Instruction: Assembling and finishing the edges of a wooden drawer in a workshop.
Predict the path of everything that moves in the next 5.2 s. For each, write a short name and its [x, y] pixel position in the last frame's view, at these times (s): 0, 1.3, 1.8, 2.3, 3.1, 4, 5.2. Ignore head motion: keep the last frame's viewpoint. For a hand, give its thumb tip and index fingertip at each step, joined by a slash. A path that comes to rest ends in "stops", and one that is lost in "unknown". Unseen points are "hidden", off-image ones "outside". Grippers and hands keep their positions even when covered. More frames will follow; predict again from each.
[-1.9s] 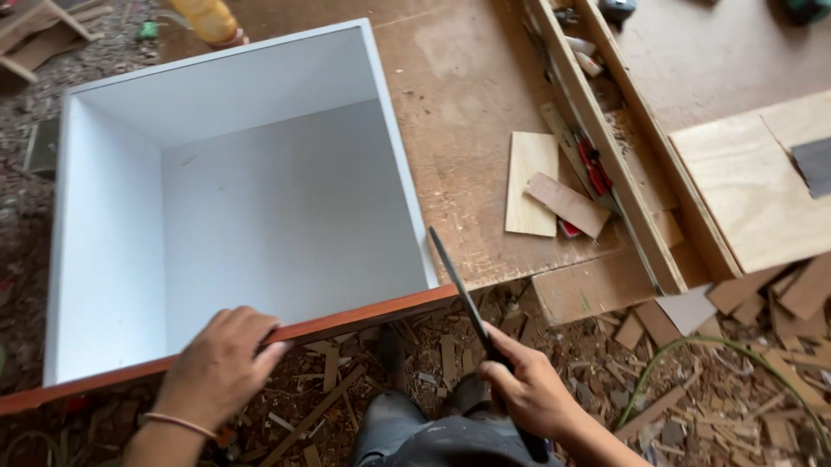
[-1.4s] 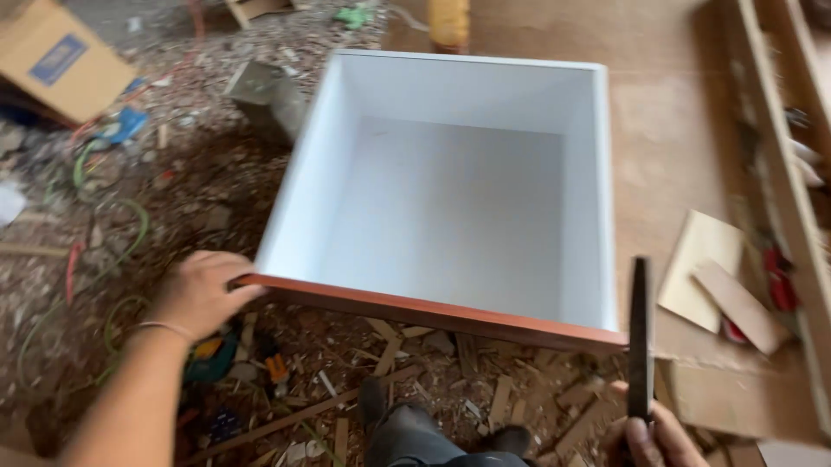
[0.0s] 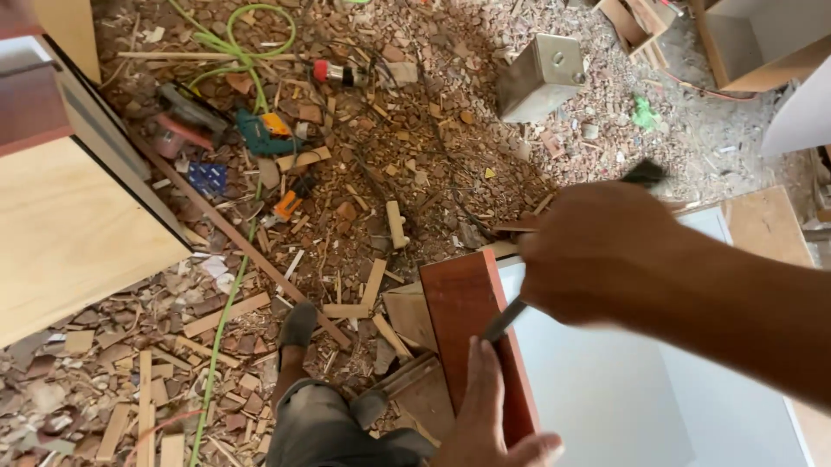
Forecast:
wooden drawer with white interior and red-brown front: [623, 376] [623, 376] [623, 376] [623, 376] [620, 331] [636, 333] outside
flat metal file with black handle: [552, 266] [514, 263] [528, 260] [498, 266] [613, 285] [611, 359] outside
left hand: [544, 426]/[485, 341] [536, 384]/[479, 347] [526, 382]/[489, 350] [522, 368]/[469, 345] [498, 297]/[493, 268] [502, 276]/[501, 285] [492, 457]/[494, 440]
right hand: [589, 292]/[654, 290] [560, 270]/[590, 259] [520, 269]/[540, 244] [508, 274]/[515, 245] [630, 309]/[620, 288] [617, 373]/[616, 345] outside

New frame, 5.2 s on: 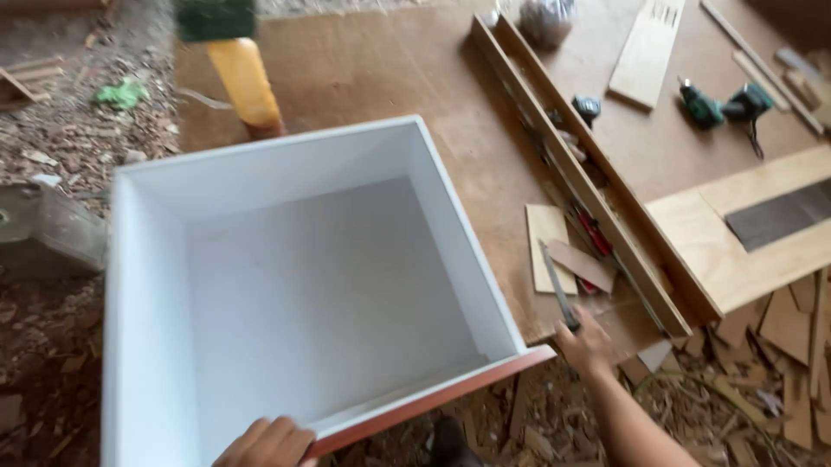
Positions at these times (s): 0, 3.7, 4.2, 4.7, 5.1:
wooden drawer with white interior and red-brown front: [318, 298] [314, 283] [344, 269] [337, 242] [335, 245]
flat metal file with black handle: [561, 296] [553, 281] [460, 319] [304, 383] [202, 448]
left hand: [314, 454]/[306, 440] outside/[270, 452] outside outside outside
right hand: [558, 324]/[576, 304] [557, 325]/[545, 303] unknown

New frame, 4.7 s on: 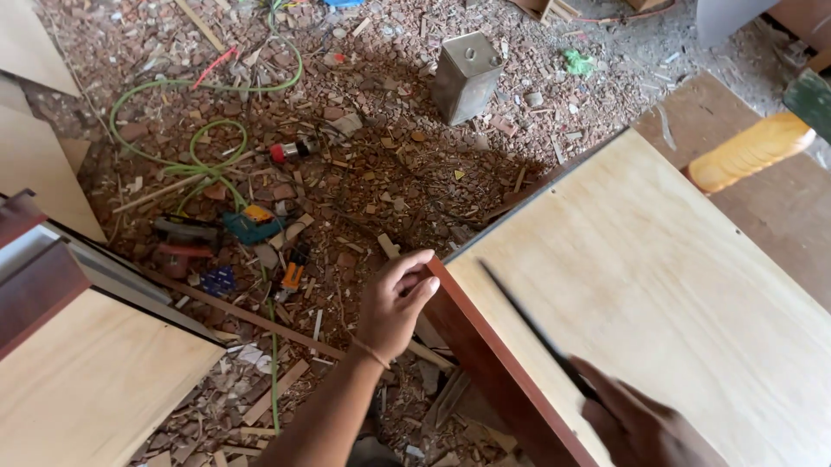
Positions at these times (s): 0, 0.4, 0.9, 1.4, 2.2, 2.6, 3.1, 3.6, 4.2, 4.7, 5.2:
flat metal file with black handle: [565, 366] [495, 316] [474, 318] [507, 311] [447, 230] [477, 260] [524, 372] [544, 417] outside [551, 368] [623, 443]
left hand: [432, 276]/[432, 254] [393, 270]/[402, 268] [404, 268]/[406, 276] [410, 300]/[416, 298] [477, 323]/[429, 289] [386, 301]/[374, 274] [438, 308]/[433, 305] [450, 349]/[456, 351] [510, 380]/[509, 385] [448, 305]/[449, 305] [505, 357]/[504, 359]
right hand: outside/[544, 422] [541, 355]/[527, 320] [485, 338]/[501, 340] [535, 330]/[533, 307] [437, 223]/[452, 215] [487, 276]/[522, 272] [547, 408]/[576, 416] [568, 457]/outside outside [591, 426]/[622, 438] outside

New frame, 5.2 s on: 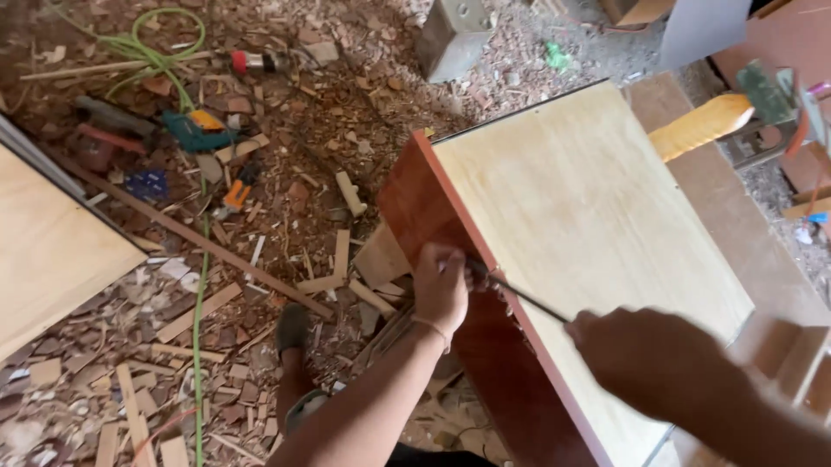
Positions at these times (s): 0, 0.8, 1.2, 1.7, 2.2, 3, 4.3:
wooden drawer with white interior and red-brown front: [578, 259] [578, 259] [578, 259] [578, 259] [578, 259] [578, 259] [616, 248]
flat metal file with black handle: [552, 314] [614, 415] [641, 457] outside outside outside outside
left hand: [460, 253]/[459, 257] [513, 334]/[512, 338] [534, 375]/[536, 376] [545, 404]/[547, 404] [573, 436]/[572, 441] [558, 427]/[548, 428] outside
right hand: [576, 334]/[594, 348] [645, 454]/[652, 461] outside outside outside outside outside

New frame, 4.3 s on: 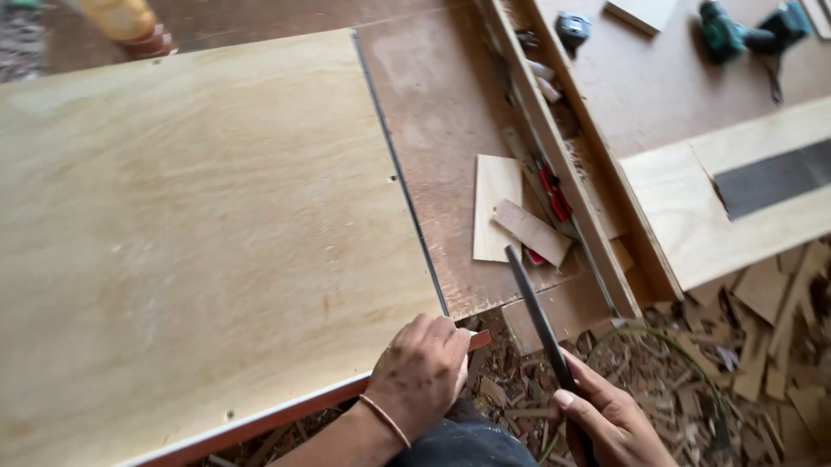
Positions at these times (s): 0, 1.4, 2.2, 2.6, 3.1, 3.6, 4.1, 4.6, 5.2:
wooden drawer with white interior and red-brown front: [182, 233] [289, 163] [294, 143] [302, 151] [292, 160] [280, 170] [278, 180] [272, 178] [251, 189]
flat metal file with black handle: [552, 350] [543, 428] [516, 392] [497, 357] [529, 368] [498, 368] [484, 347] [493, 347] [482, 349]
left hand: [470, 350]/[467, 337] [469, 286]/[470, 291] [473, 294]/[486, 287] [468, 311]/[458, 306] [504, 302]/[480, 307] [458, 298]/[481, 301] [463, 291]/[456, 300] [483, 306]/[479, 302] [466, 296]/[470, 301]
right hand: [563, 392]/[556, 352] outside/[563, 444] [543, 460]/[528, 394] [504, 414]/[501, 349] [524, 406]/[533, 362] [502, 434]/[491, 358] [492, 395]/[482, 328] [507, 404]/[493, 335] [488, 401]/[484, 330]

